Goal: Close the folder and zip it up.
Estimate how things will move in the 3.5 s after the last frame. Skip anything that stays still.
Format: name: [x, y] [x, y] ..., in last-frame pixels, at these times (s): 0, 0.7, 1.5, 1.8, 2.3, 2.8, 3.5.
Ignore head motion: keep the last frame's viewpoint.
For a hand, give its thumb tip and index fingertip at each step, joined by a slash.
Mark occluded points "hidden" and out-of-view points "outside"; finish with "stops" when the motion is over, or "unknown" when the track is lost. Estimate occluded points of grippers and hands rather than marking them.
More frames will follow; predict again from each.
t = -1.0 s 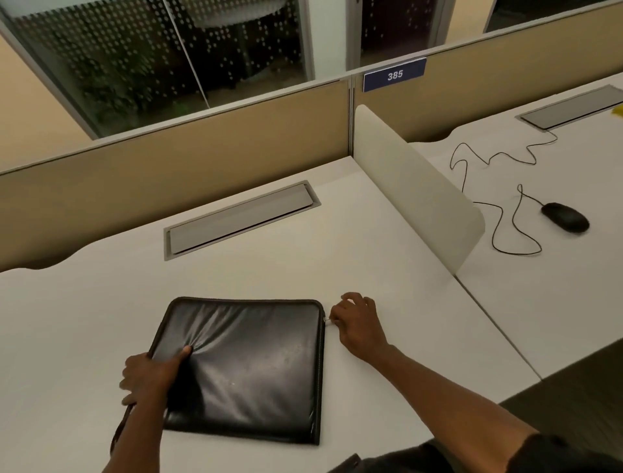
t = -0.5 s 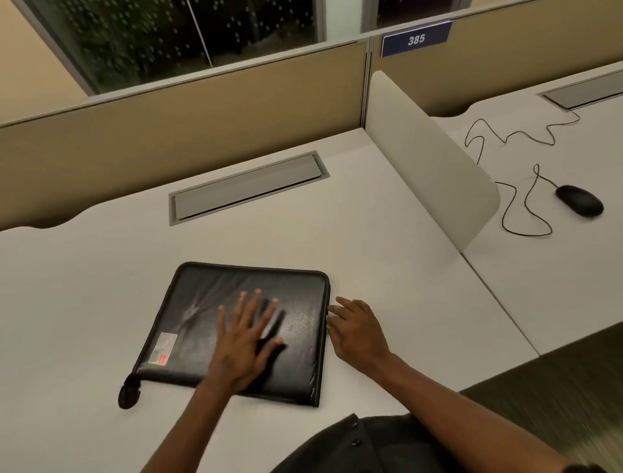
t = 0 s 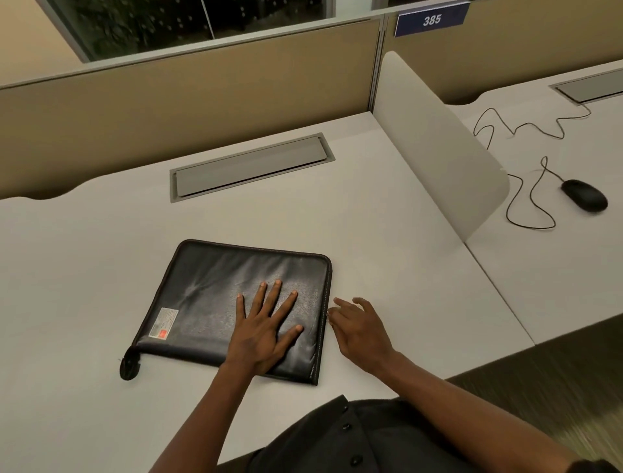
black leather zip folder: [238, 308] [238, 313] [239, 317] [240, 311] [203, 298] [151, 275] [146, 279]
left hand: [298, 324]/[293, 291] [297, 323]/[291, 291] [199, 348]/[170, 355] [188, 326]/[171, 331] [134, 293]/[142, 296] [109, 266]/[108, 259] [131, 276]/[97, 262]
right hand: [336, 322]/[330, 318] [324, 385]/[328, 387] [277, 264]/[296, 248] [276, 270]/[298, 264] [251, 280]/[274, 282] [188, 269]/[207, 262] [178, 282]/[205, 278]

